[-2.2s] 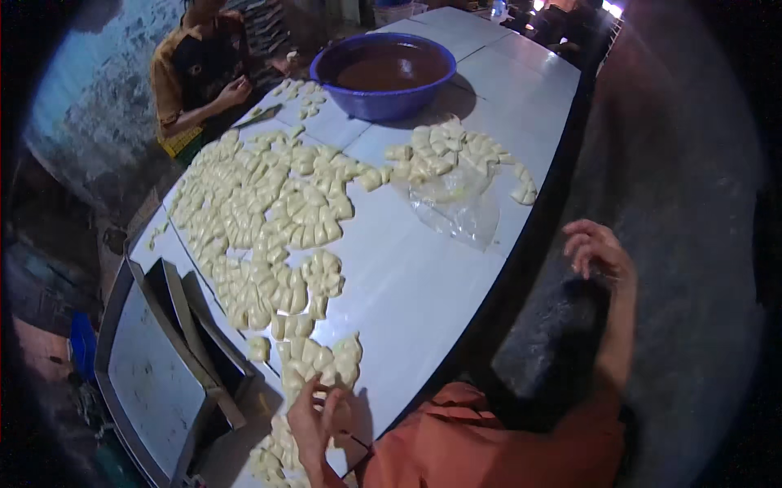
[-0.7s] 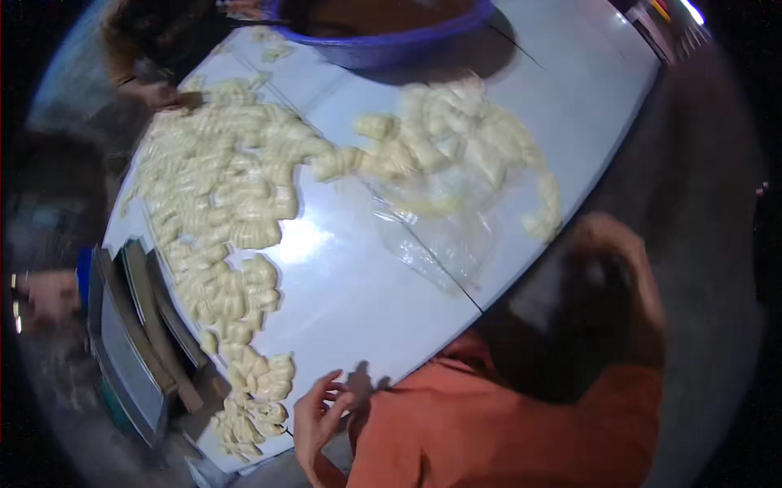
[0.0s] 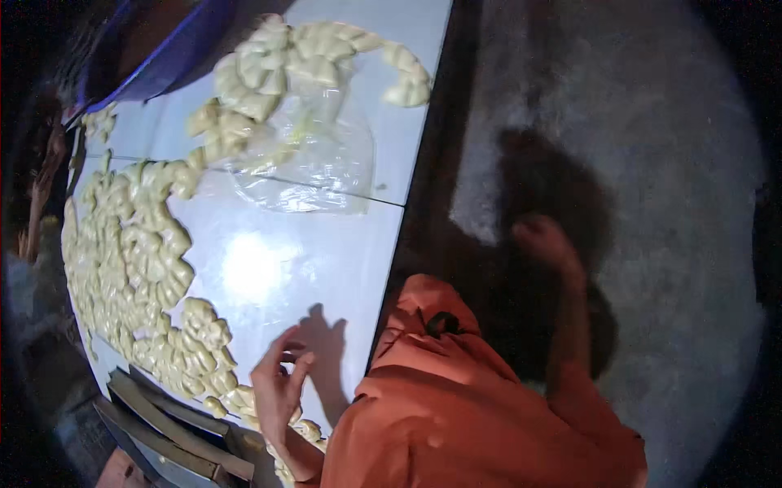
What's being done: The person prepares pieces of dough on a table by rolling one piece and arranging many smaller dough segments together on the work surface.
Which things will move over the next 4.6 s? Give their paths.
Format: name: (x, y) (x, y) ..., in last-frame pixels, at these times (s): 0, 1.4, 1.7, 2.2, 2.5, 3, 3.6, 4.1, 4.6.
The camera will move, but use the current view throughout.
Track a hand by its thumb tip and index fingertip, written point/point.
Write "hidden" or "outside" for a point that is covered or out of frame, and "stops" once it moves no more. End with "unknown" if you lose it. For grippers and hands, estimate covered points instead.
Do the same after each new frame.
clear plastic bag: (305, 152) (276, 181) (283, 221) (295, 175) (319, 153) (264, 300) (264, 215) (293, 272) (312, 245)
left hand: (312, 355)/(295, 328) (268, 232)/(274, 241) (243, 338)/(244, 332) (258, 325)/(254, 321) (257, 306)/(250, 301) (230, 367)/(228, 362) (251, 418)/(251, 413) (270, 386)/(262, 383) (260, 306)/(248, 305)
right hand: (516, 232)/(519, 229) (302, 186)/(301, 159) (319, 280)/(313, 267) (305, 172)/(293, 142) (355, 157)/(341, 127) (307, 309)/(273, 301) (290, 240)/(261, 224) (287, 251)/(273, 213) (319, 220)/(311, 185)

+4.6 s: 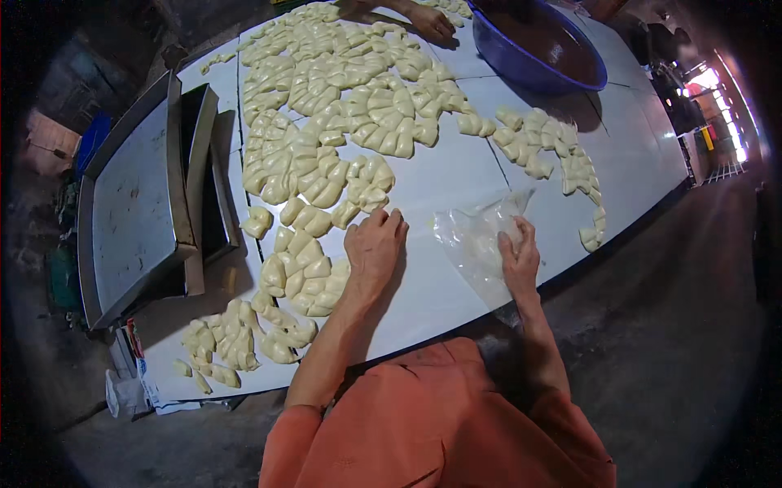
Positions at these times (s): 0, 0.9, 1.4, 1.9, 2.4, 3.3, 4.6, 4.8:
clear plastic bag: (481, 242) (478, 223) (466, 225) (407, 234) (491, 183) (357, 290) (500, 222) (524, 215)
left hand: (403, 228)/(396, 217) (380, 304)/(362, 284) (424, 252)/(404, 222) (354, 404)/(348, 404) (350, 412)/(345, 415) (303, 264)/(301, 259) (314, 290)/(308, 284) (318, 285)/(311, 279)
right hand: (497, 236)/(512, 217) (478, 223)/(479, 193) (465, 263)/(467, 206) (403, 302)/(390, 240) (459, 217)/(453, 191) (377, 330)/(361, 321) (506, 248)/(508, 226) (528, 232)/(534, 210)

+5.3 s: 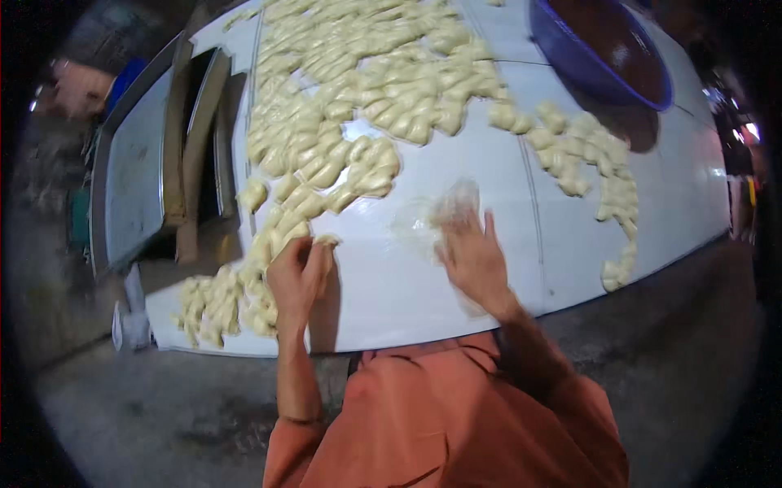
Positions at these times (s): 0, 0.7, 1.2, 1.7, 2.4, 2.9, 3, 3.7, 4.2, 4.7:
clear plastic bag: (440, 222) (473, 190) (571, 238) (448, 196) (415, 153) (239, 356) (225, 363) (178, 345) hidden hidden
left hand: (318, 245)/(310, 241) (328, 248)/(323, 243) (326, 260)/(319, 249) (326, 274)/(314, 257) (312, 335)/(295, 324) (265, 359)/(265, 339) (246, 369)/(244, 352) (176, 356)/(168, 347) (226, 339)/(219, 337) (253, 333)/(252, 330)
right hand: (440, 247)/(444, 214) (447, 218)/(451, 184) (562, 255)/(577, 235) (461, 218)/(458, 186) (434, 172)/(428, 147) (290, 367)/(259, 354) (276, 379)/(243, 361) (187, 349)/(181, 338) (198, 330)/(200, 319) (202, 311)/(208, 299)

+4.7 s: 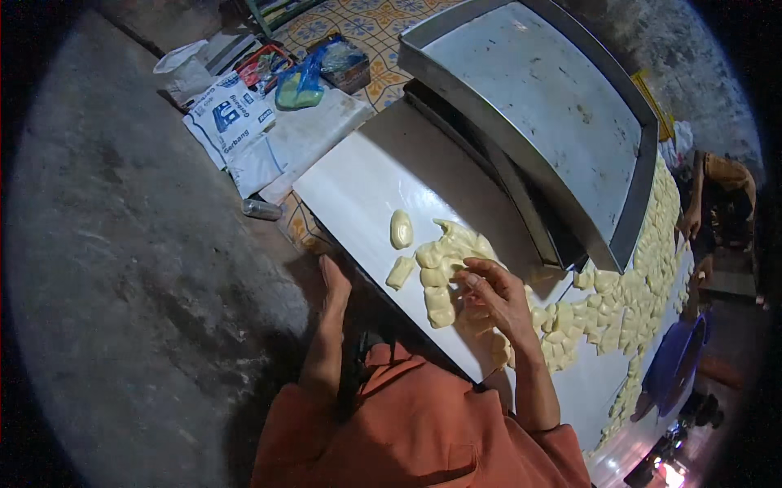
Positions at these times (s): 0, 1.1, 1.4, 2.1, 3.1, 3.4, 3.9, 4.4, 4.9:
left hand: (339, 262)/(333, 253) (369, 259)/(354, 212) (409, 260)/(392, 205) (467, 292)/(470, 262) (578, 319)/(584, 309) (576, 310)/(580, 300) (593, 336)/(599, 330) (589, 332)/(600, 319) (578, 329)/(587, 312)
right hand: (466, 277)/(463, 262) (476, 267)/(484, 253) (467, 244)/(472, 235) (525, 277)/(527, 270) (578, 330)/(584, 324) (564, 341)/(568, 335) (599, 331)/(600, 334) (615, 353)/(618, 357) (631, 369)/(628, 373)

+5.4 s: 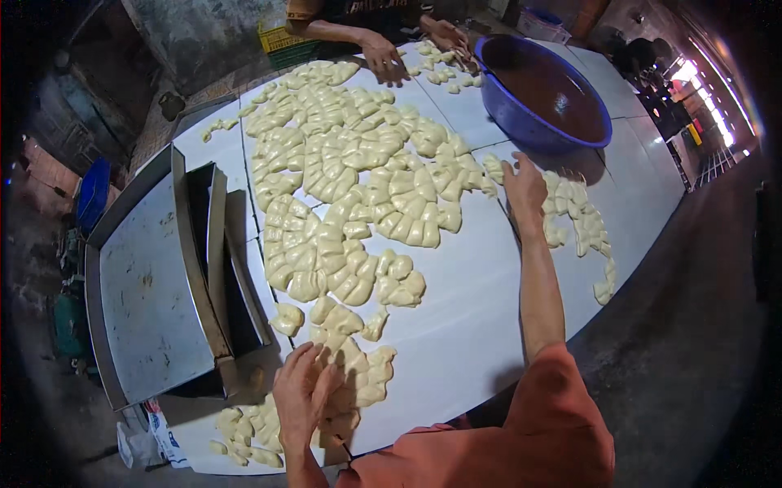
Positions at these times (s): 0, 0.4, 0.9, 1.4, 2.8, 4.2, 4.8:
stack of metal baking trays: (156, 281) (156, 281) (156, 281) (156, 281) (163, 281) (173, 280) (173, 280)
left hand: (331, 369)/(319, 349) (313, 397)/(301, 378) (242, 451)/(229, 437) (220, 458)/(211, 447) (169, 370)/(159, 352) (174, 418)/(174, 410) (162, 368)/(163, 365)
right hand: (503, 168)/(512, 163) (484, 212)/(486, 209) (403, 345)/(409, 335) (395, 340)/(403, 325) (300, 305)/(298, 288) (230, 432)/(239, 428) (149, 332)/(156, 335)

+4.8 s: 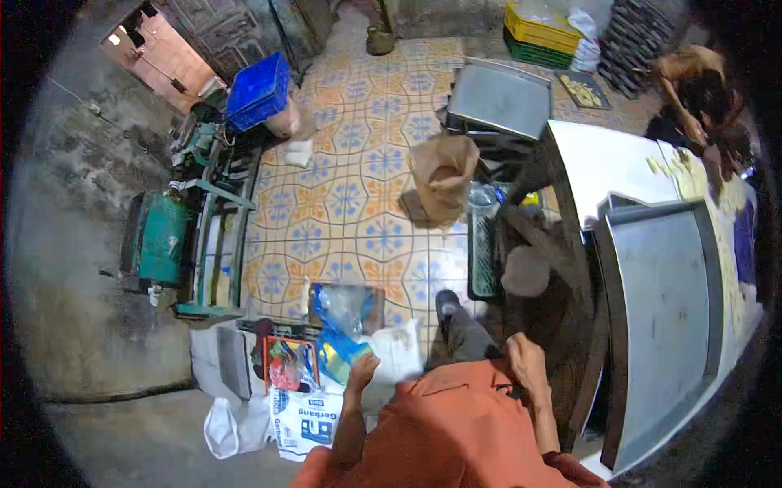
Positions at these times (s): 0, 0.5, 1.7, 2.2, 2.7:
left hand: (380, 364)/(375, 358) (362, 324)/(362, 329) (351, 89)/(349, 96) (418, 27)/(416, 30) (503, 42)/(499, 46)
right hand: (512, 344)/(513, 348) (504, 228)/(511, 235) (465, 88)/(465, 97) (452, 100)/(450, 105) (546, 88)/(543, 95)

